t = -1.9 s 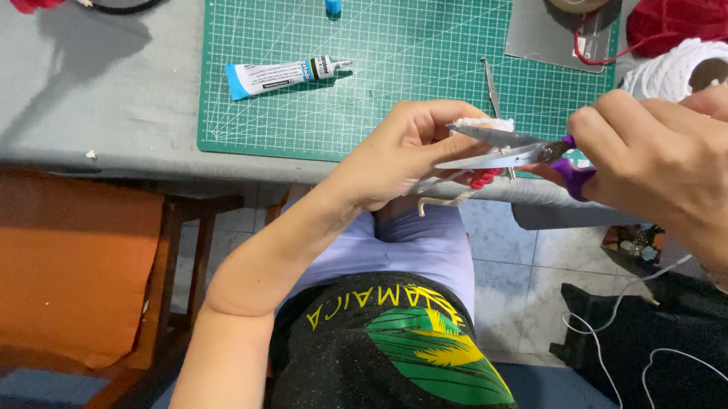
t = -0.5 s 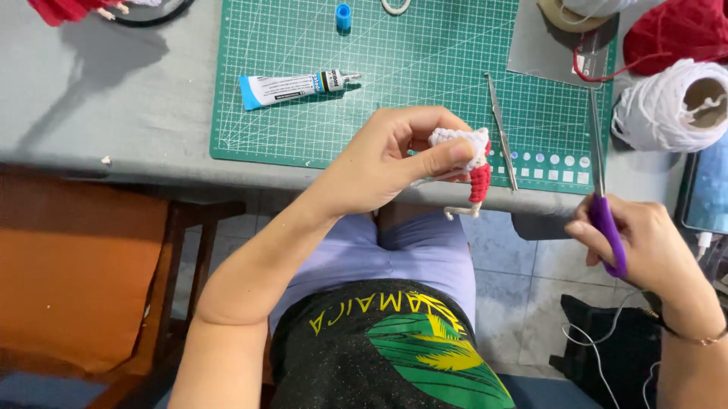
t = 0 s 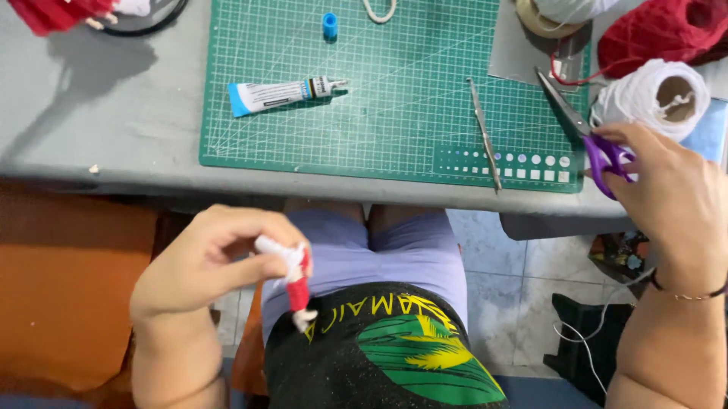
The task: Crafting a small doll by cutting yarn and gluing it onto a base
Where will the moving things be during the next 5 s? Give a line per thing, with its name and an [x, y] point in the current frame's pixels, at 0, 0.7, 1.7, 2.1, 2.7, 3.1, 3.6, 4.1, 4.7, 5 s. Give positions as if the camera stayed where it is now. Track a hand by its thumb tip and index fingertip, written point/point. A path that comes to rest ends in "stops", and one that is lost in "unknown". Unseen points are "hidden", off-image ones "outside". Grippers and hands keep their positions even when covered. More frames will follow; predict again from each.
purple-handled scissors: [587, 136] [558, 148] stops
red and white yarn doll: [291, 267] [253, 280] [439, 145] [436, 150] [435, 153] [434, 143] [446, 124] [454, 118] [472, 115] [475, 115]
left hand: [290, 265]/[298, 263] [239, 284]/[255, 267] [439, 148]/[441, 133] [434, 152]/[441, 141] [444, 163]/[440, 153] [428, 157]/[436, 138] [447, 113]/[444, 127] [438, 147]/[450, 127] [457, 147]/[466, 135] [459, 137]/[464, 129]
right hand: [612, 175]/[602, 134] [265, 288]/[293, 274] [444, 170]/[463, 150] [450, 163]/[471, 155] [449, 166]/[467, 157] [448, 162]/[470, 147] [453, 147]/[460, 137] [471, 146]/[502, 121] [466, 143]/[476, 140] [474, 148]/[530, 129]

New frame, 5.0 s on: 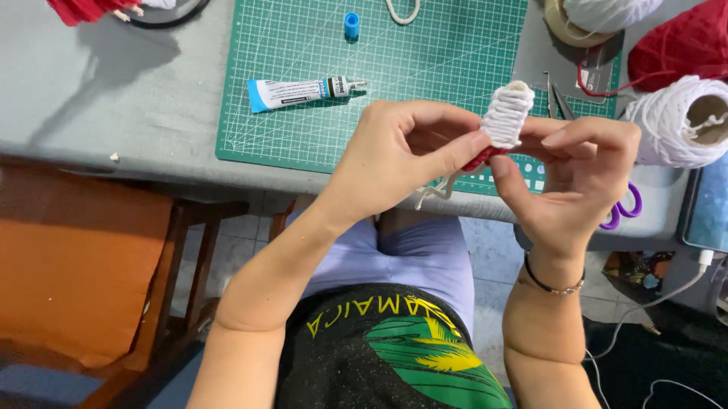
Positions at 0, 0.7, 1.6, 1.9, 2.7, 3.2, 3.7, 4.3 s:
red and white yarn doll: [503, 123] [505, 125] [512, 125] [517, 130] [516, 131] [523, 126] [508, 131] [504, 133]
left hand: [485, 144]/[491, 136] [481, 143]/[489, 137] [491, 144]/[510, 128] [480, 148]/[496, 125] [495, 154]/[489, 134] [490, 150]/[512, 144] [491, 159]/[497, 117] [493, 150]/[504, 134]
right hand: [499, 156]/[560, 140] [516, 115]/[538, 77] [535, 108]/[545, 88] [542, 109]/[551, 88] [539, 110]/[552, 92] [539, 110]/[553, 93] [532, 112]/[550, 94] [532, 115]/[553, 99]

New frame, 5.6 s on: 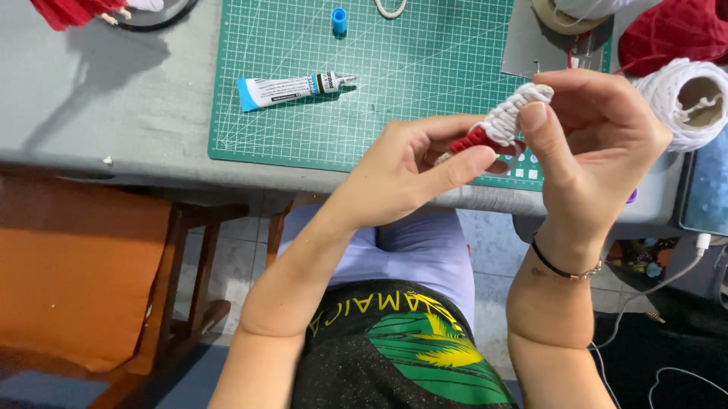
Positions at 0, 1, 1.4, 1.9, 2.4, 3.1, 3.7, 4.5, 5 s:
red and white yarn doll: [503, 123] [485, 126] [435, 117] [396, 115] [398, 111] [402, 116] [411, 111] [420, 146] [426, 135]
left hand: [488, 158]/[512, 140] [482, 178]/[495, 120] [428, 250]/[428, 205] [381, 148]/[384, 123] [403, 148]/[401, 114] [402, 137]/[379, 94] [423, 139]/[375, 57] [388, 139]/[383, 135] [422, 156]/[424, 138]
right hand: [528, 98]/[543, 83] [508, 100]/[524, 81] [438, 101]/[438, 76] [431, 130]/[424, 112] [417, 137]/[409, 122] [419, 124]/[428, 95] [416, 124]/[412, 82] [460, 161]/[463, 166] [443, 144]/[446, 132]

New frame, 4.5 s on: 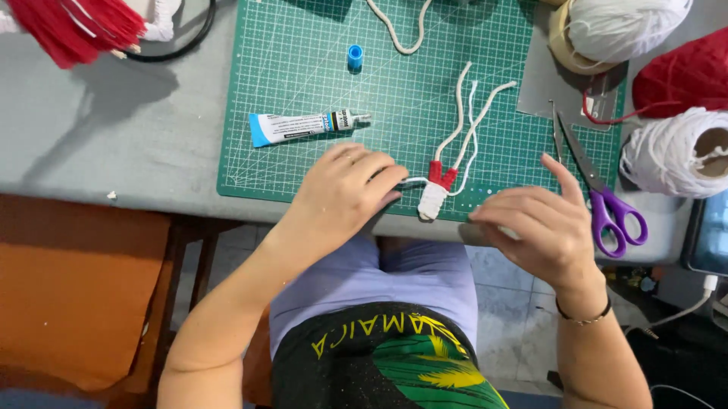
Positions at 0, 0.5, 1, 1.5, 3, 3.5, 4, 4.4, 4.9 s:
purple-handled scissors: [597, 186] [597, 186] [597, 186] [597, 186] [597, 186] [597, 186] [597, 186] [597, 186] [629, 197]
red and white yarn doll: [435, 193] [440, 182] [442, 178] [441, 178] [430, 189] [437, 179] [441, 177] [442, 177] [429, 192]
left hand: [401, 184]/[397, 180] [436, 206]/[439, 188] [442, 200]/[442, 188] [441, 197]/[442, 189] [429, 196]/[444, 189] [434, 210]/[443, 192] [432, 209]/[443, 191] [440, 210]/[444, 194] [419, 152]/[424, 158]
right hand: [474, 210]/[477, 216] [456, 189]/[460, 179] [457, 183]/[461, 183] [473, 190]/[465, 186] [426, 158]/[423, 169] [416, 158]/[421, 160] unknown

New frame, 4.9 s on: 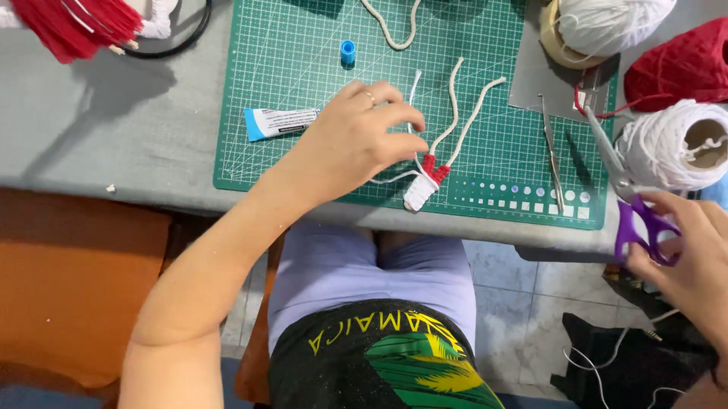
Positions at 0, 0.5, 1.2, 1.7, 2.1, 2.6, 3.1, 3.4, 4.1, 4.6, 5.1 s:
purple-handled scissors: [626, 191] [540, 217] [485, 196] [543, 214] [430, 263] [412, 223] [404, 221] [403, 219] [432, 240] [605, 190] [604, 225]
red and white yarn doll: [424, 185] [423, 186] [419, 186] [418, 183] [420, 179] [412, 180] [415, 173] [412, 173] [409, 175] [421, 169] [404, 181]
short white yarn piece: hidden hidden hidden hidden hidden hidden hidden hidden [409, 152] [421, 52] [421, 52]
left hand: [414, 146]/[418, 151] [422, 164]/[411, 164] [422, 140]/[409, 153] [415, 153]/[409, 158] [416, 160]/[394, 164] [409, 165]/[400, 165] [405, 172]/[398, 170] [403, 172]/[396, 172] [408, 145]/[397, 144] [426, 166]/[412, 151] [393, 186]/[399, 185]
right hand: [627, 244]/[641, 196] [533, 254]/[593, 230] [488, 239]/[529, 201] [535, 269]/[580, 250] [450, 305]/[421, 308] [418, 264]/[390, 268] [397, 253]/[374, 263] [393, 250]/[375, 263] [415, 263]/[412, 281] [604, 240]/[620, 188] [559, 189]/[561, 178]

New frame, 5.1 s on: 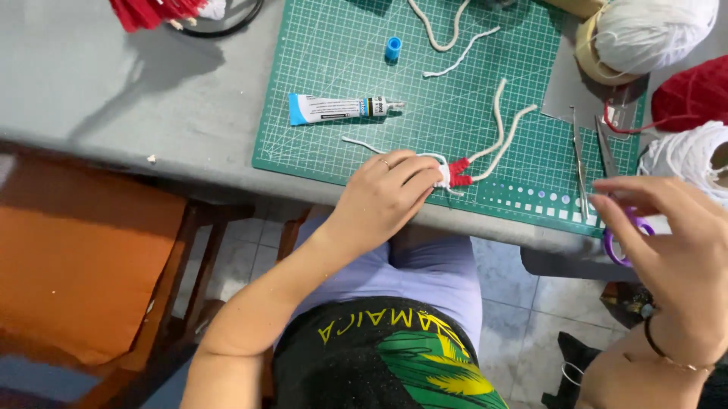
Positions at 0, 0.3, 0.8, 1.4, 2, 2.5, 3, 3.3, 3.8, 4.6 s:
red and white yarn doll: [447, 174] [440, 178] [429, 160] stops
blue and white glue tube: [342, 109] [342, 109] [353, 106] [472, 197] [569, 179] [534, 164] [517, 174] [511, 177] [517, 179] [512, 183]
left hand: [429, 181]/[435, 180] [419, 171]/[435, 171] [359, 119]/[358, 98] [450, 171]/[478, 170] [403, 213]/[419, 206] [434, 259]/[454, 194] [436, 250]/[451, 185] stops
right hand: [592, 194]/[594, 184] [427, 104]/[421, 91] [613, 187]/[613, 181] [464, 233]/[502, 244] [630, 179]/[626, 165] [591, 162]/[588, 160] [564, 184]/[569, 172] [555, 191]/[564, 177] [567, 189]/[573, 175] [550, 196]/[555, 183]

